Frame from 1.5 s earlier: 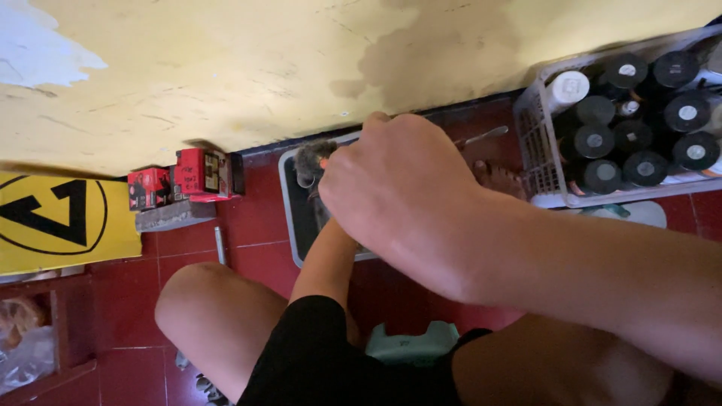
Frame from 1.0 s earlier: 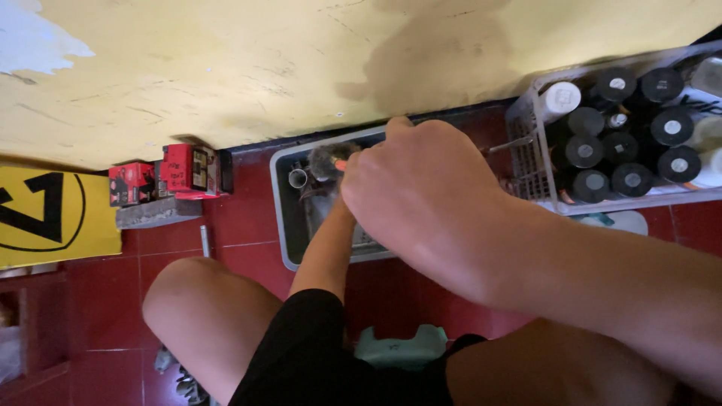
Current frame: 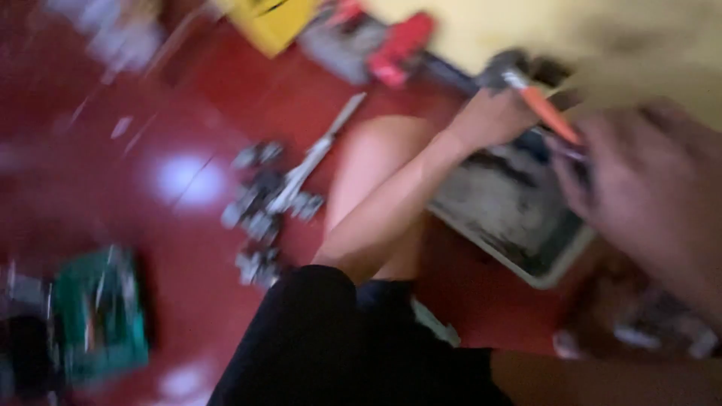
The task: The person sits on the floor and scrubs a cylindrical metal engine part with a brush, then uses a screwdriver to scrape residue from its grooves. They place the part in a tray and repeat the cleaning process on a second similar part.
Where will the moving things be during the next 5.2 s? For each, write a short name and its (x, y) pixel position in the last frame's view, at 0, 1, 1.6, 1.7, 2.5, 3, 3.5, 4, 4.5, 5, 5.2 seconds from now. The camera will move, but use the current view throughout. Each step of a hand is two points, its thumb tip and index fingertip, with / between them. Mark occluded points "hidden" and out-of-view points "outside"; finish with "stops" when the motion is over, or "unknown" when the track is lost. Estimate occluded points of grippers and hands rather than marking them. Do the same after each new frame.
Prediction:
orange-handled brush: (546, 111) (459, 158) (424, 144) (425, 126) (401, 326) (389, 101) (398, 88) (387, 138) (481, 62) (494, 117) (459, 143)
silver metal piston: hidden (348, 88) (288, 77) (259, 85) (316, 203) (322, 75) (325, 67) (304, 102) (270, 92) (338, 120) (379, 134)
small screwdriver with red shaft: hidden hidden hidden hidden outside (604, 248) (495, 137) (477, 201) (602, 152) (674, 203) (567, 190)
dark gray metal engine part: (530, 74) (329, 157) (276, 179) (276, 179) hidden hidden hidden hidden hidden hidden hidden
left hand: (562, 108)/(573, 93) (346, 158)/(305, 143) (295, 95)/(286, 58) (284, 99)/(255, 77) (259, 221)/(322, 166) (254, 33)/(294, 32) (304, 35)/(310, 20) (265, 74)/(279, 80) (302, 126)/(207, 58) (365, 171)/(292, 83) (385, 185)/(355, 97)
right hand: (554, 144)/(598, 152) (453, 174)/(459, 171) (420, 165)/(429, 150) (421, 151)/(432, 131) (470, 353)/(418, 316) (460, 151)/(465, 81) (427, 118)/(426, 79) (419, 183)/(409, 133) (505, 92)/(510, 65) (512, 129)/(559, 92) (455, 162)/(471, 122)

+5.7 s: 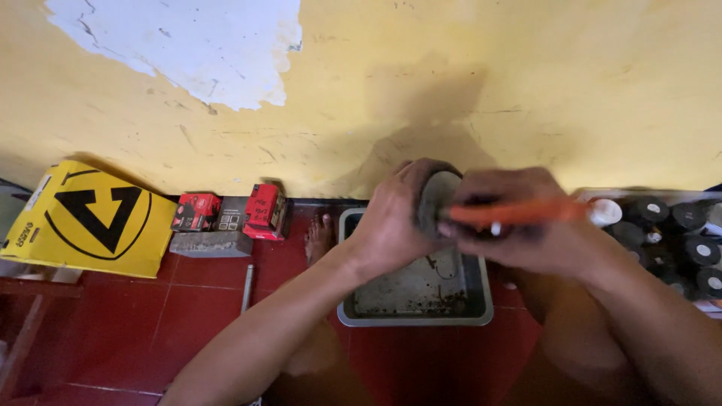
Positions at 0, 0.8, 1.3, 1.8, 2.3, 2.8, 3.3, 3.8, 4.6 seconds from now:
orange-handled brush: (502, 213) (591, 129) (551, 107) (433, 227) (379, 137) (388, 137) (383, 137) (381, 144) (375, 148)
silver metal piston: (438, 201) (414, 171) (427, 186) (426, 191) (405, 171) (411, 179) (408, 179) (407, 186) (399, 190)
small screwdriver with red shaft: (495, 229) (578, 156) (536, 138) (531, 143) (527, 149) (490, 177) (495, 195) (482, 196) (460, 196)
left hand: (451, 226)/(447, 170) (443, 194)/(423, 142) (462, 215)/(447, 157) (457, 226)/(455, 164) (436, 189)/(403, 146) (443, 201)/(417, 145) (438, 196)/(413, 146) (435, 203)/(410, 156) (422, 211)/(399, 160)
right hand: (449, 242)/(446, 228) (508, 153)/(529, 144) (477, 141)/(487, 135) (450, 248)/(446, 225) (550, 121)/(559, 120) (507, 192)/(482, 164) (481, 204)/(470, 184) (481, 209)/(469, 192) (469, 202)/(456, 201)

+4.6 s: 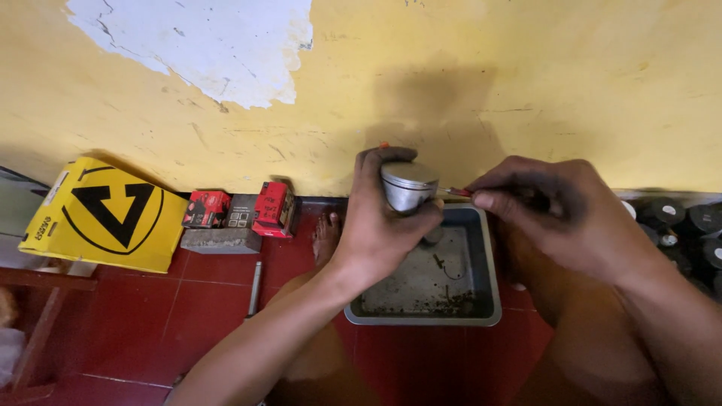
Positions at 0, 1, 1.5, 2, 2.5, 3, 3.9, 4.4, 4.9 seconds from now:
orange-handled brush: (385, 145) (378, 145) (414, 233) (375, 144) (366, 142) (384, 150) (387, 154) (391, 152) (395, 149)
silver metal piston: (408, 187) (402, 189) (385, 186) (393, 187) (392, 187) (408, 195) (404, 197) (430, 198) (404, 190)
small screwdriver with red shaft: (469, 194) (462, 201) (503, 192) (485, 227) (474, 219) (476, 222) (460, 210) (464, 207) (469, 203)
left hand: (431, 208)/(409, 158) (429, 208)/(403, 157) (422, 214)/(410, 153) (433, 209)/(405, 151) (425, 208)/(395, 151) (435, 222)/(412, 161) (431, 232)/(411, 167) (463, 219)/(446, 172) (439, 213)/(424, 163)
right hand: (479, 200)/(466, 199) (469, 206)/(467, 211) (496, 211)/(489, 175) (477, 239)/(472, 206) (482, 239)/(470, 211) (495, 251)/(468, 220) (471, 219)/(459, 226) (490, 225)/(461, 229) (479, 221)/(464, 194)

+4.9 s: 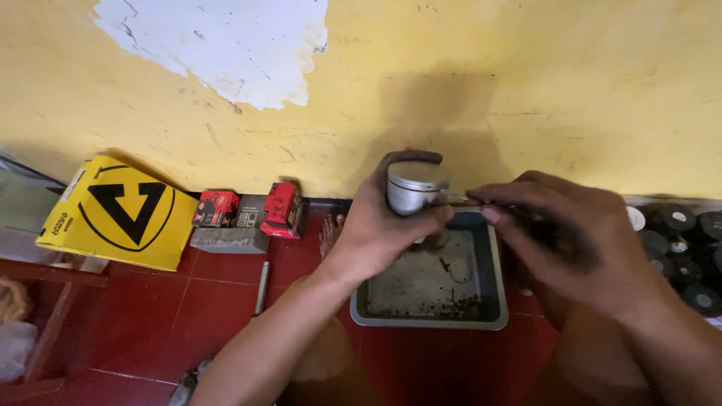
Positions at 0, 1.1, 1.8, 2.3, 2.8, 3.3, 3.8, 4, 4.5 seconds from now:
orange-handled brush: (407, 149) (406, 156) (432, 242) (432, 250) (439, 162) (445, 165) (550, 196) (564, 163) (532, 214)
silver metal piston: (415, 188) (420, 196) (429, 191) (430, 195) (449, 217) (441, 228) (448, 219) (455, 210) (450, 220)
small screwdriver with red shaft: (479, 202) (475, 209) (511, 188) (504, 176) (520, 178) hidden hidden hidden hidden
left hand: (450, 212)/(436, 162) (451, 223)/(432, 171) (462, 214)/(446, 168) (468, 220)/(453, 169) (479, 250)/(468, 182) (479, 270)/(473, 189) (473, 254)/(462, 180) (471, 254)/(460, 174) (481, 259)/(461, 199)
right hand: (490, 219)/(475, 192) (479, 220)/(466, 200) (510, 204)/(506, 191) (511, 190)/(504, 183) (493, 202)/(490, 174) (489, 207)/(475, 164) (490, 230)/(511, 198) (474, 193)/(481, 171) (467, 244)/(461, 225)

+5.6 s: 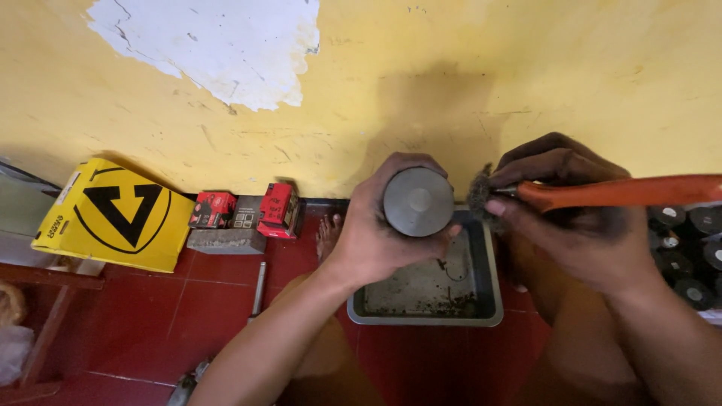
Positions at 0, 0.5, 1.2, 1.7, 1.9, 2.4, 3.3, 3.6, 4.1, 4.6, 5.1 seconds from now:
orange-handled brush: (598, 194) (584, 177) (498, 260) (530, 257) (551, 217) (473, 306) (549, 222) (536, 228) (545, 235) (541, 223) (515, 241)
silver metal piston: (417, 202) (422, 202) (427, 214) (417, 223) (420, 217) (416, 200) (421, 209) (416, 195) (426, 208) (422, 210) (417, 214)
left hand: (453, 231)/(435, 174) (405, 173)/(431, 175) (410, 178)/(433, 170) (409, 187)/(425, 164) (393, 171)/(434, 171) (389, 168)/(423, 163) (404, 169)/(424, 174) (389, 167)/(417, 152) (401, 160)/(440, 166) (396, 166)/(430, 167) (392, 165)/(423, 168)
right hand: (492, 207)/(500, 182) (482, 191)/(495, 170) (428, 243)/(432, 236) (436, 243)/(433, 226) (443, 211)/(443, 193) (421, 281)/(408, 257) (440, 212)/(443, 211) (439, 224)/(443, 212) (441, 207)/(437, 214) (445, 200)/(446, 182) (435, 213)/(423, 190)

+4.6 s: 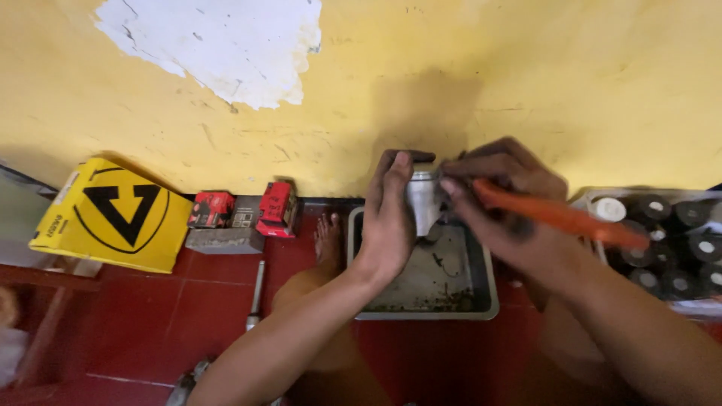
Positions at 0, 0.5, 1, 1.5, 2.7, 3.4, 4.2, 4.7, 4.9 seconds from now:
orange-handled brush: (536, 209) (512, 226) (499, 273) (533, 225) (527, 243) (460, 276) (481, 261) (451, 236) (532, 194)
silver metal piston: (424, 198) (418, 204) (390, 172) (410, 208) (424, 196) (411, 183) (413, 183) (381, 161) (401, 153)
left hand: (400, 156)/(431, 159) (396, 156)/(424, 161) (352, 138)/(391, 121) (391, 162)/(421, 170) (398, 155)/(436, 171) (386, 145)/(409, 128) (408, 163)/(415, 154) (342, 132)/(368, 134) (377, 127)/(393, 116)
right hand: (446, 189)/(447, 171) (436, 202)/(426, 179) (425, 266)/(409, 241) (421, 211)/(450, 236) (436, 226)/(441, 208) (406, 269)/(405, 255) (413, 229)/(415, 214) (407, 227)/(417, 218) (444, 193)/(459, 171)

